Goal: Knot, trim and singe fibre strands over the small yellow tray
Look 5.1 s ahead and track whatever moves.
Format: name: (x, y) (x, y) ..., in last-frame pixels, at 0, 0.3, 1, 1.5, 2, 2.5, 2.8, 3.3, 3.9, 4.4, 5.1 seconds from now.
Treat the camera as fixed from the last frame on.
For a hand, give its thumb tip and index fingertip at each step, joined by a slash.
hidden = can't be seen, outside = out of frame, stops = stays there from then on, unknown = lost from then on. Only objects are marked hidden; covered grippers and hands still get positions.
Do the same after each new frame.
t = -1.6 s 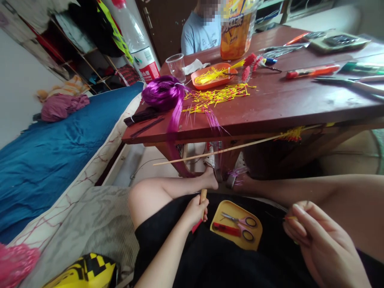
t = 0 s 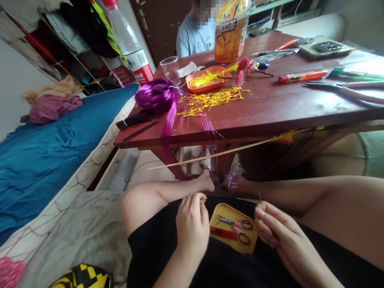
pink-handled scissors: (236, 227) (236, 227) (236, 227) (236, 227) (236, 227) (236, 232) (243, 246) (269, 254) (252, 223) (246, 261) (238, 250)
small green-handled needle tool: hidden hidden hidden hidden (226, 220) (238, 240) stops
yellow stamen tied with dark fibre: (262, 206) (256, 212) (213, 217) (188, 204) (193, 212) (201, 221) (202, 214) (217, 223) (226, 234) (222, 229) (222, 231)
left hand: (198, 205)/(204, 198) (233, 227)/(241, 235) (195, 202)/(193, 210) (169, 195)/(168, 200) (179, 196)/(179, 207) (190, 202)/(190, 211) (193, 205)/(193, 214) (207, 214)/(209, 226) (217, 224)/(216, 236) (214, 223)/(212, 233) (215, 225)/(211, 234)
right hand: (250, 205)/(253, 220) (244, 208)/(248, 223) (225, 226)/(211, 219) (235, 219)/(229, 224) (231, 219)/(228, 224) (245, 229)/(239, 228) (253, 240)/(245, 237) (256, 240)/(249, 232) (225, 217)/(231, 213) (233, 270)/(226, 255) (225, 259)/(211, 247)

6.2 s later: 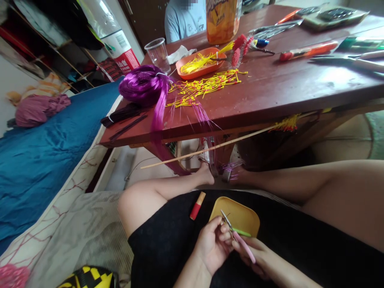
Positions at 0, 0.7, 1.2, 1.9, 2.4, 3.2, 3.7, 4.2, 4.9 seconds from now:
pink-handled scissors: (237, 236) (239, 235) (258, 258) (230, 226) (228, 234) stops
red lighter: (226, 232) (226, 232) (226, 232) (226, 232) (235, 229) (259, 221) (235, 230) (230, 227) (227, 233)
yellow stamen tied with dark fibre: (222, 221) (222, 218) (197, 213) (190, 222) (189, 220) (208, 230) (216, 226) (212, 226) (216, 227)
left hand: (214, 214)/(213, 223) (212, 207)/(218, 207) (190, 206)/(189, 216) (179, 215)/(181, 229) (178, 213)/(180, 222) (198, 225)/(199, 236) (206, 223)/(207, 235) (202, 219)/(199, 228) (207, 222)/(204, 227)
right hand: (221, 241)/(217, 245) (220, 229)/(232, 249) (252, 260)/(251, 248) (229, 215)/(229, 207) (212, 235)/(211, 226) (244, 227)/(238, 210) (207, 233)/(213, 235) (218, 207)/(217, 238) (218, 213)/(222, 235)

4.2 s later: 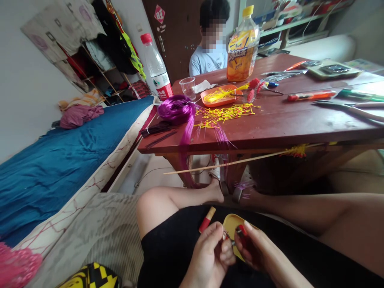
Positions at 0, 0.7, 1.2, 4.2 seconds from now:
red lighter: (243, 236) (240, 244) (241, 245) (239, 249)
yellow stamen tied with dark fibre: (226, 234) (229, 235) (229, 235) (228, 223)
left hand: (217, 223)/(212, 235) (221, 227)/(217, 236) (221, 228)/(217, 238) (209, 222)/(213, 230)
right hand: (232, 216)/(229, 249) (231, 225)/(234, 248) (232, 226)/(232, 246) (236, 225)/(232, 232)

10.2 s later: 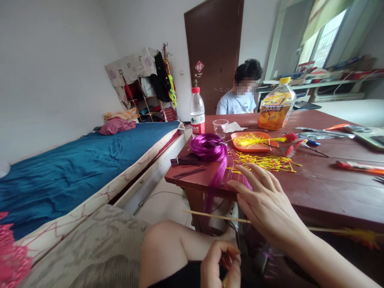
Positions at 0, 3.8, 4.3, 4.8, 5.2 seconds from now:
thin dark fibre strand: hidden (201, 169) (254, 274) outside outside

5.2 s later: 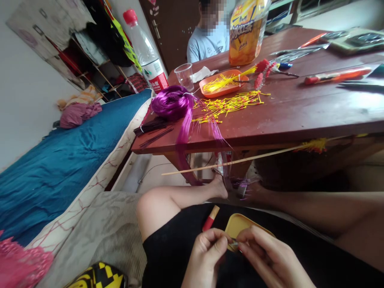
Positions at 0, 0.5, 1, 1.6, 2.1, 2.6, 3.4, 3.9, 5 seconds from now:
left hand: (221, 235)/(223, 240) (221, 233)/(223, 246) (223, 232)/(223, 247) (225, 236)/(227, 248) (219, 230)/(222, 250) (218, 231)/(222, 232) (221, 241)/(223, 253) stops
right hand: (234, 240)/(234, 251) (235, 243)/(230, 247) (236, 244)/(231, 247) (234, 243)/(228, 249) (231, 242)/(227, 237) (234, 241)/(231, 244) (238, 248)/(235, 240) (240, 248)/(239, 246) (243, 249)/(241, 237)

